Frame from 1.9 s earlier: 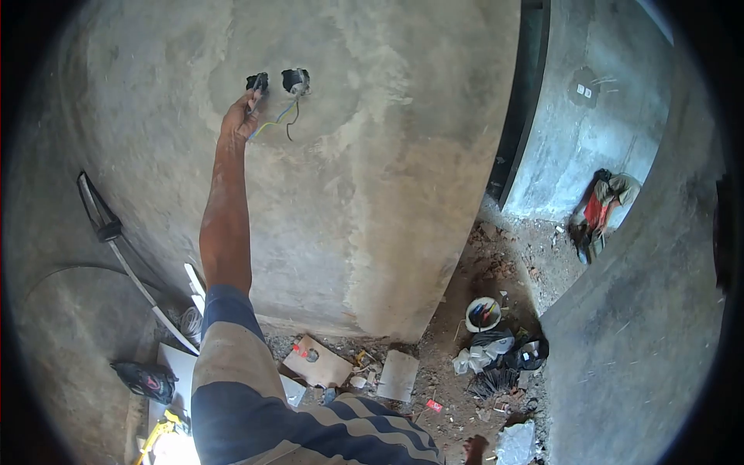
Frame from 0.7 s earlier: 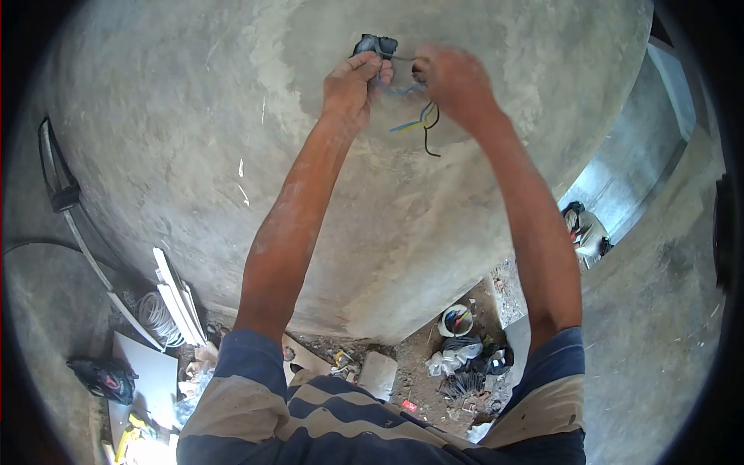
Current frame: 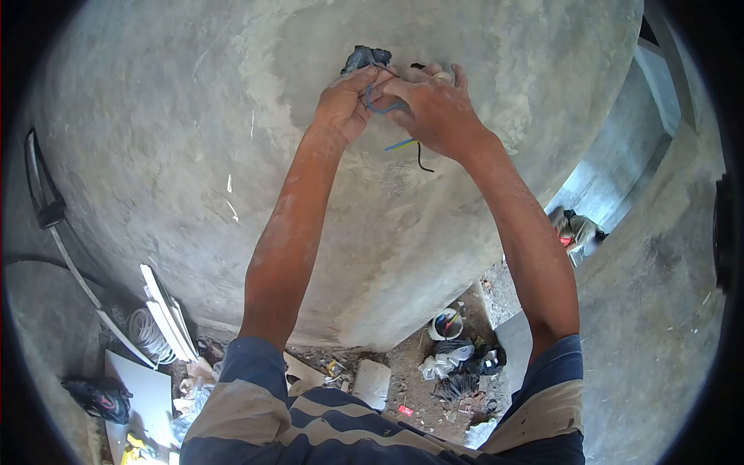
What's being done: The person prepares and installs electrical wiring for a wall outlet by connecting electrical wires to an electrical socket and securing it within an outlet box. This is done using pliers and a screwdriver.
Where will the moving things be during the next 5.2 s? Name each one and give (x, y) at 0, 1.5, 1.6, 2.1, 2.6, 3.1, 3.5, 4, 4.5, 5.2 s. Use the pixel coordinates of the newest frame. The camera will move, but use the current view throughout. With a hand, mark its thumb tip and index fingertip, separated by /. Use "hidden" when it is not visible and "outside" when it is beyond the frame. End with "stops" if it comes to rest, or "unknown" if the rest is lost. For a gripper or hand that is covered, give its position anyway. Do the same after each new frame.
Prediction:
blue and dark wire pair: (377, 93) (351, 74) (347, 80) (333, 93) (332, 101) (332, 100) (324, 97) (322, 100) (325, 100) (314, 93)
left hand: (371, 68)/(382, 69) (362, 69)/(361, 59) (357, 70)/(355, 66) (340, 83)/(336, 79) (350, 80)/(345, 73) (345, 80)/(337, 79) (336, 76)/(333, 77) (337, 78)/(332, 78) (338, 79)/(331, 80) (327, 81)/(313, 78)
right hand: (398, 110)/(398, 98) (401, 51)/(405, 59) (406, 48)/(414, 51) (410, 55)/(424, 60) (378, 52)/(372, 43) (364, 65)/(365, 60) (369, 60)/(365, 57) (390, 36)/(393, 28) (374, 60)/(365, 54) (337, 82)/(331, 71)

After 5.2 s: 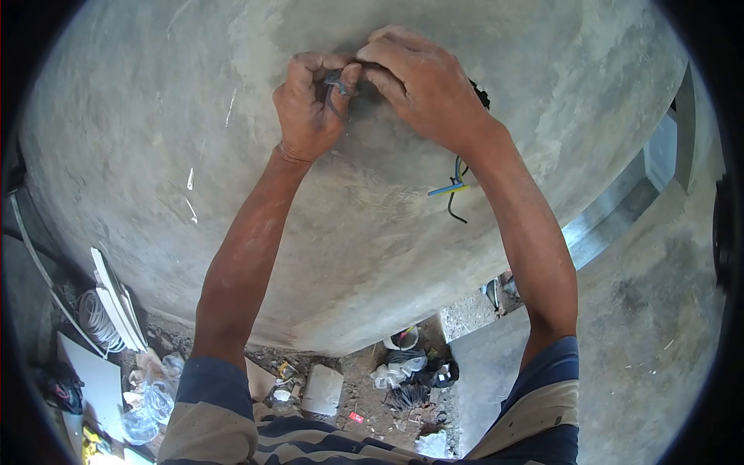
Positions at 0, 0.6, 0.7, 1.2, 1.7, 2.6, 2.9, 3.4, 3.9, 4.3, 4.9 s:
blue and dark wire pair: (337, 84) (331, 74) (328, 78) (372, 97) stops
blue, yellow and black wire bunch: (456, 184) (456, 184) (454, 170) (458, 185) (404, 133) (462, 164) (476, 141) (462, 144) (471, 153) (488, 152) (450, 131)
left hand: (352, 70)/(333, 61) (350, 60)/(350, 57) (353, 63)/(349, 64) (472, 147)/(450, 137) (409, 120)/(423, 117) (456, 142)/(456, 153) (451, 154)/(449, 160) (447, 151)/(445, 157) (481, 130)/(474, 158) (470, 124)/(465, 151) (440, 143)/(436, 148)
right hand: (369, 75)/(364, 58) (485, 140)/(485, 135) (470, 150)/(469, 161) (475, 137)/(467, 152) (529, 123)/(530, 121) (466, 138)/(465, 133) (510, 95)/(497, 103) (493, 123)/(492, 126) (494, 150)/(492, 159) (483, 153)/(482, 149) (548, 87)/(547, 78)

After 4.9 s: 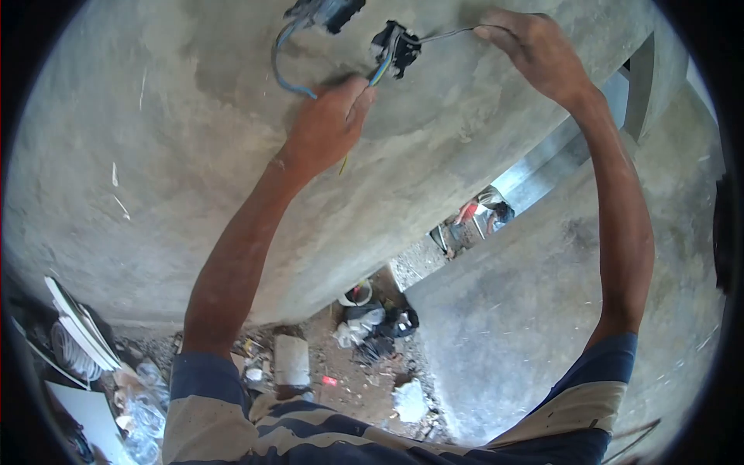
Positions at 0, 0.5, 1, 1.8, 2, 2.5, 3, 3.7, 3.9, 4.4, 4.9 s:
blue, yellow and black wire bunch: (377, 77) (390, 89) (379, 101) (375, 23) (377, 30) outside (400, 23) (416, 21) (456, 25) (443, 23) (443, 30)
left hand: (367, 91)/(364, 97) (386, 90)/(387, 99) (399, 76)/(372, 90) (440, 46)/(419, 51) (441, 45)/(426, 54) (427, 28)/(416, 23) outside outside/(418, 4) (452, 44)/(446, 26) (407, 51)/(381, 43) (387, 51)/(371, 41)
right hand: (489, 31)/(488, 22) (392, 115)/(388, 124) (403, 83)/(406, 73) (406, 68)/(420, 77) (409, 67)/(421, 72) (411, 69)/(422, 69) (381, 79)/(388, 70) (412, 54)/(440, 49) (421, 31)/(445, 38) (437, 20)/(434, 40) (445, 43)/(431, 52)

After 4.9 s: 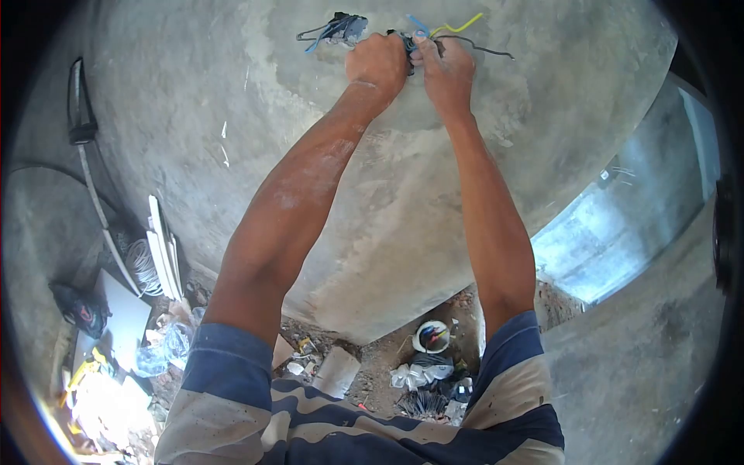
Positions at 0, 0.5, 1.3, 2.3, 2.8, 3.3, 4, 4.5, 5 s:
blue, yellow and black wire bunch: (444, 31) (438, 36) (443, 38) (398, 104) (406, 114) (383, 92) hidden hidden hidden
left hand: (399, 55)/(390, 50) (400, 58)/(388, 51) (301, 184)/(296, 187) (203, 366)/(200, 367) (349, 103)/(380, 128) (369, 94)/(379, 108) unknown
right hand: (417, 32)/(422, 46) (429, 39)/(426, 48) (435, 39)/(430, 47) (377, 202)/(376, 183) outside (414, 405)/(410, 407) unknown

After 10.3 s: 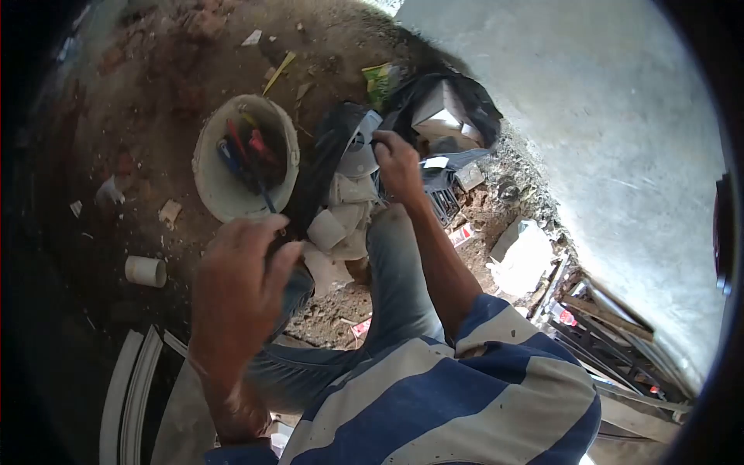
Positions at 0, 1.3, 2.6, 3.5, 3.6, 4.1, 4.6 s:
red-handled snips: hidden hidden (529, 137) (484, 161) (475, 153) (445, 120) (467, 98)
black plastic bag of white fittings: (343, 174) (360, 171) (350, 220) stops
left hand: (294, 248)/(282, 226) (403, 129)/(393, 111) (526, 175)/(532, 112) (463, 268)/(406, 132) (457, 262)/(390, 122) (414, 232)/(339, 107) (359, 208)/(334, 123)
right hand: (381, 144)/(378, 137) (401, 136)/(401, 127) (557, 138)/(510, 150) (518, 147)/(406, 121) (523, 136)/(404, 110) (517, 85)/(378, 64) (527, 67)/(428, 33)

